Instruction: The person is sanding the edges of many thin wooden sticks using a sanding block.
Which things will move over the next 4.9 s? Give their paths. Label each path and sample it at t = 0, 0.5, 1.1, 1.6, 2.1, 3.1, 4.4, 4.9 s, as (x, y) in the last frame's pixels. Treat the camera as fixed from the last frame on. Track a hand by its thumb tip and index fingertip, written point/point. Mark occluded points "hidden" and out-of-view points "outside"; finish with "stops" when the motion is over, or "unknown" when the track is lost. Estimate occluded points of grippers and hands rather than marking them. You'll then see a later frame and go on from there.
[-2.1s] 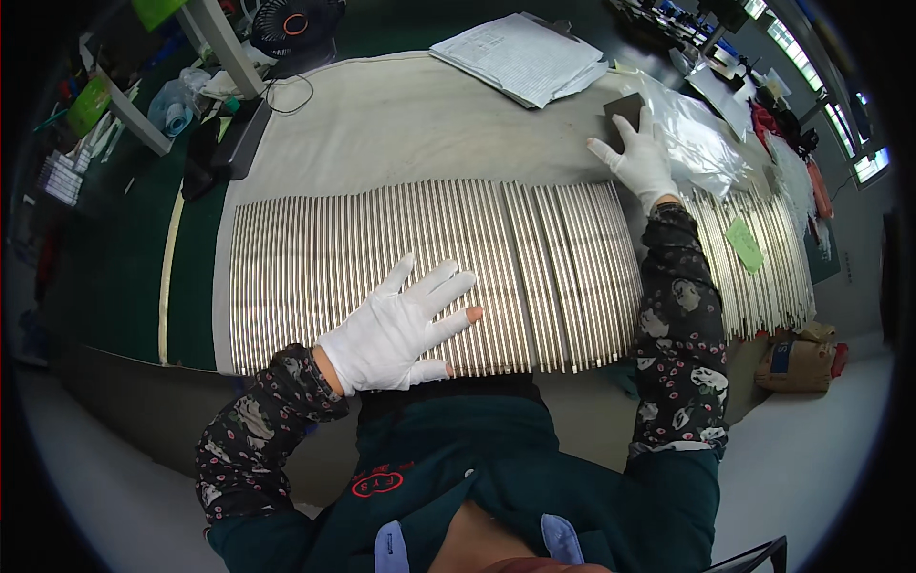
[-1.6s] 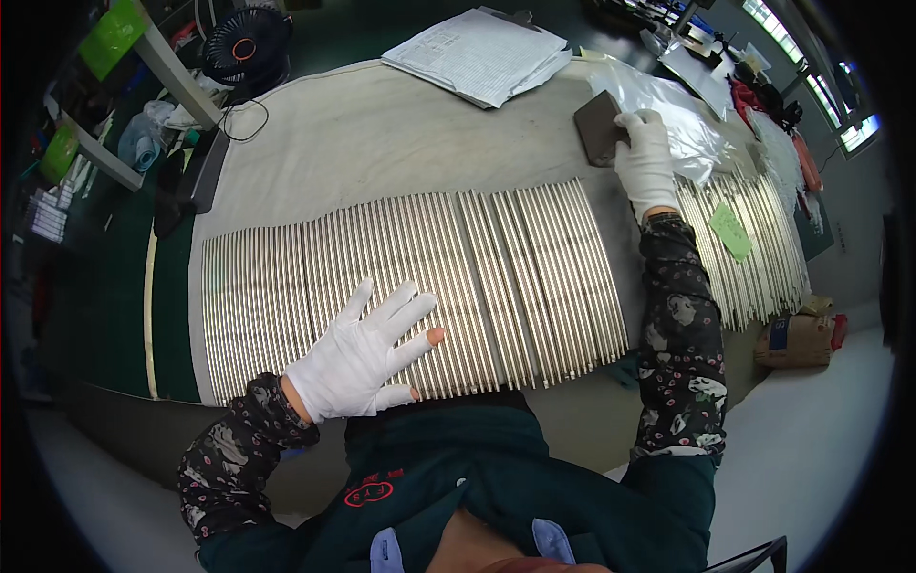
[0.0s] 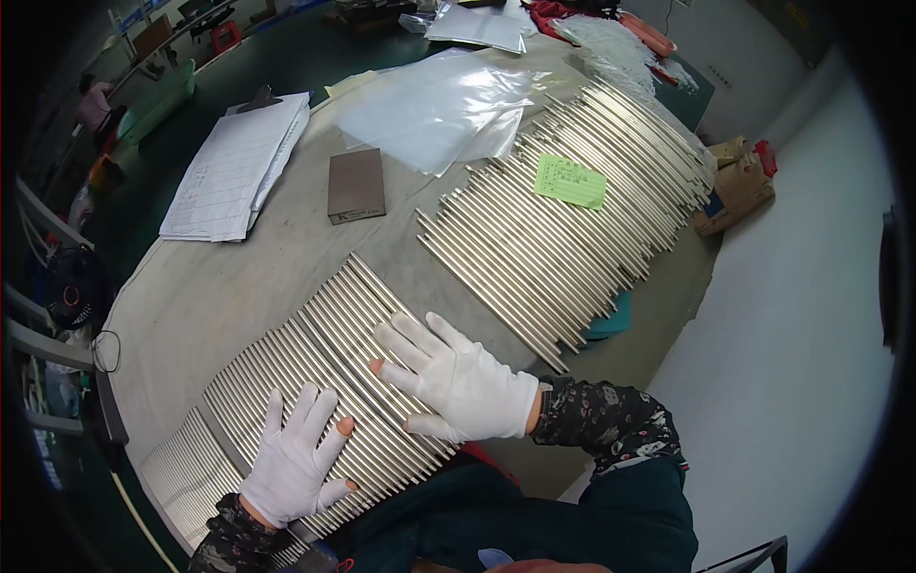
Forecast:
wide row of thin shiny sticks: (298, 410) (295, 411) (293, 421) (296, 411) (295, 417) (281, 450) (282, 441) (289, 439)
right hand: (412, 426)/(379, 364) (411, 425)/(378, 361) (395, 446)/(358, 384) (414, 430)/(373, 371) (420, 422)/(380, 369) (417, 436)/(369, 378) (431, 401)/(397, 337) (451, 358)/(421, 333)

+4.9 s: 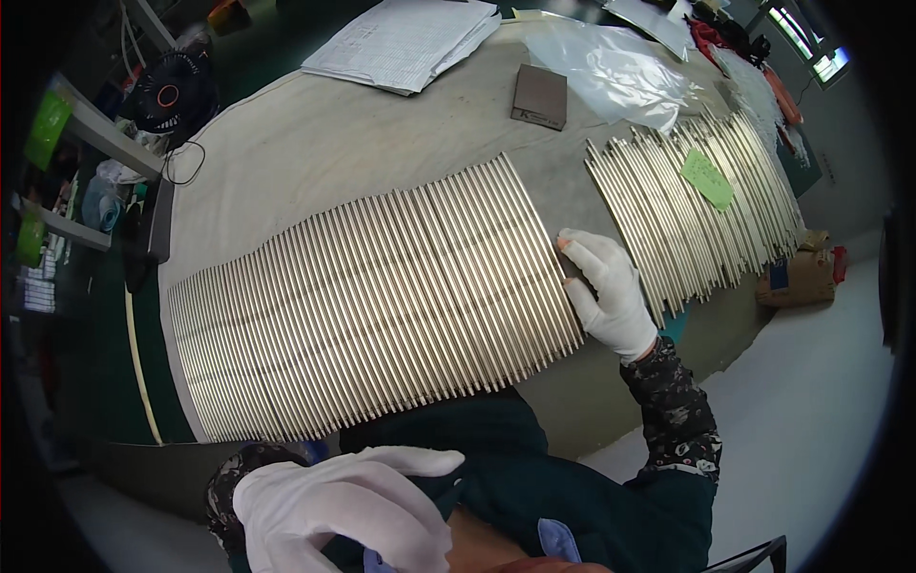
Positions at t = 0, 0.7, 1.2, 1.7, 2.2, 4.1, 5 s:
wide row of thin shiny sticks: (375, 304) (408, 294) (404, 296) (402, 296) (391, 291) (364, 307) (316, 322)
left hand: outside (467, 346)/(497, 266) (473, 336)/(497, 258) (477, 334)/(502, 255) (487, 323)/(514, 253) (293, 394)/(271, 316) (246, 399)/(223, 337)
right hand: (573, 282)/(566, 244) (576, 268)/(569, 255) (563, 270)/(564, 249) (573, 271)/(570, 257) (576, 252)/(575, 248) (620, 242)/(612, 229) (564, 236)/(554, 201)

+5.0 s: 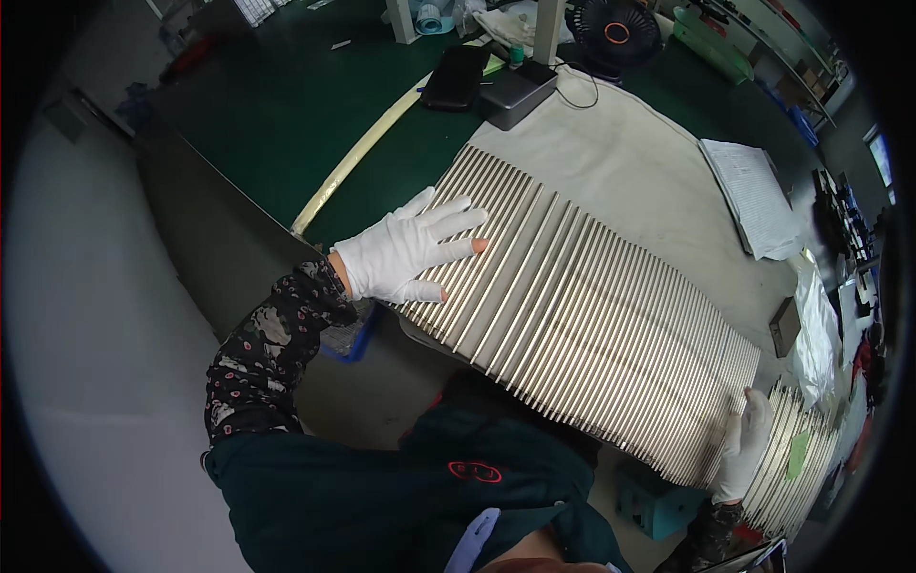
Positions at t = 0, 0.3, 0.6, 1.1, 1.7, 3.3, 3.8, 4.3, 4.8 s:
wide row of thin shiny sticks: (580, 321) (571, 322) (566, 316) (588, 326) (607, 341) (604, 336) stops
left hand: (445, 305)/(486, 243) (447, 287)/(480, 217) (427, 250)/(456, 186) (432, 257)/(456, 188) (425, 243)/(447, 183) unknown
right hand: (733, 416)/(746, 392) (589, 404)/(608, 328) (528, 377)/(540, 293) (632, 406)/(672, 331) (592, 415)/(631, 339) (692, 397)/(732, 361) (692, 397)/(730, 362) (658, 423)/(698, 380) (659, 374)/(690, 318)

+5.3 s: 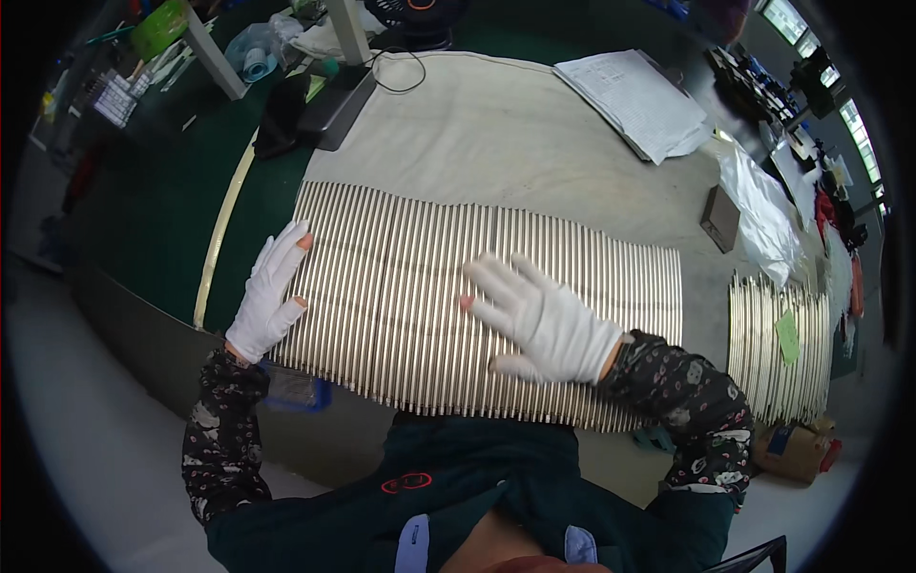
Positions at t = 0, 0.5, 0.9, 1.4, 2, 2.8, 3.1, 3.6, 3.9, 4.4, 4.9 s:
wide row of thin shiny sticks: (487, 312) (484, 307) (477, 309) (450, 308) (446, 309) (462, 309) (459, 311) (473, 308) (479, 308) (477, 307) (500, 310)
right hand: (496, 358)/(475, 290) (424, 391)/(372, 344) (394, 365)/(352, 309) (396, 315)/(360, 254) (408, 400)/(356, 337) (443, 422)/(407, 364) (430, 424)/(395, 364) (398, 422)/(369, 357) (391, 419)/(364, 354) (580, 384)/(602, 310) (623, 386)/(645, 323)

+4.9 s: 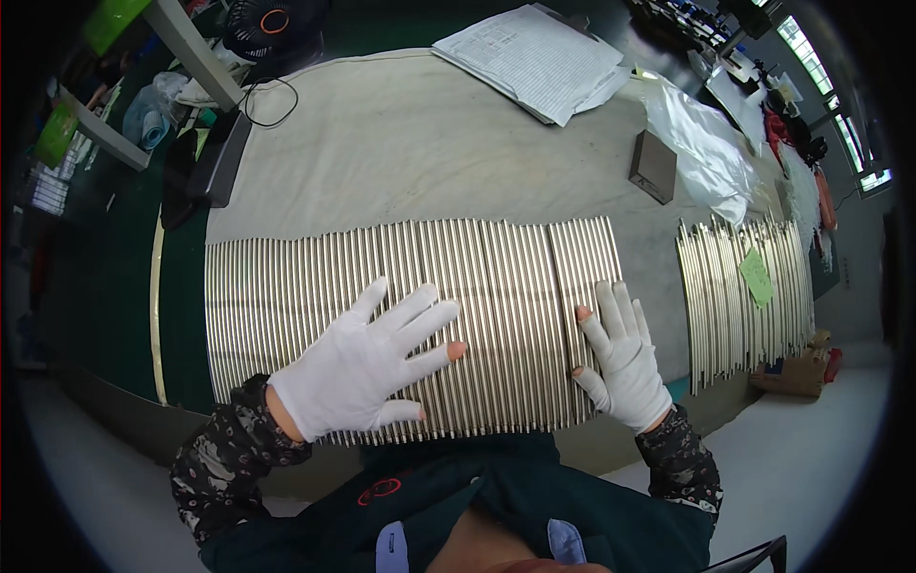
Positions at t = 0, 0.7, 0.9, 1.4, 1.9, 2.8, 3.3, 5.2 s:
wide row of thin shiny sticks: (415, 328) (418, 336) (419, 327) (431, 300) (429, 293) (447, 306) (446, 304) (406, 333)
left hand: (426, 417)/(452, 339) (504, 397)/(548, 333) (502, 390)/(548, 329) (503, 376)/(545, 311) (511, 361)/(544, 299) (529, 358)/(564, 289) (539, 352)/(570, 281) unknown
right hand: (569, 377)/(583, 305) (583, 373)/(595, 306) (584, 367)/(597, 305) (578, 356)/(599, 293) (579, 350)/(599, 290) (625, 329)/(631, 274) (619, 311)/(624, 275) (638, 306)/(642, 277)

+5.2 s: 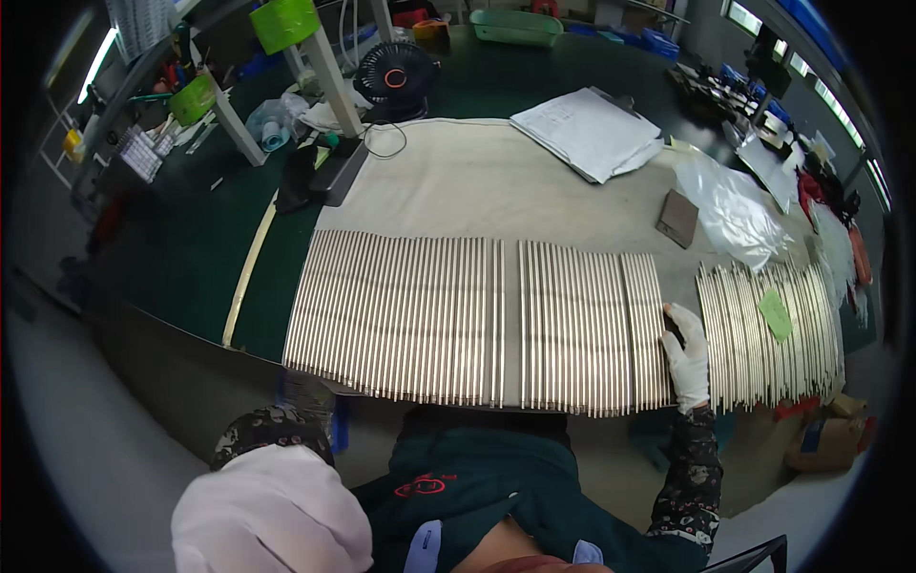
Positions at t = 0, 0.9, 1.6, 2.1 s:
black smartphone: (296, 179) (296, 179) (305, 176) (273, 170)
right hand: (666, 339)/(668, 312) (663, 339)/(662, 314) (680, 340)/(680, 322) (682, 300)/(678, 271)

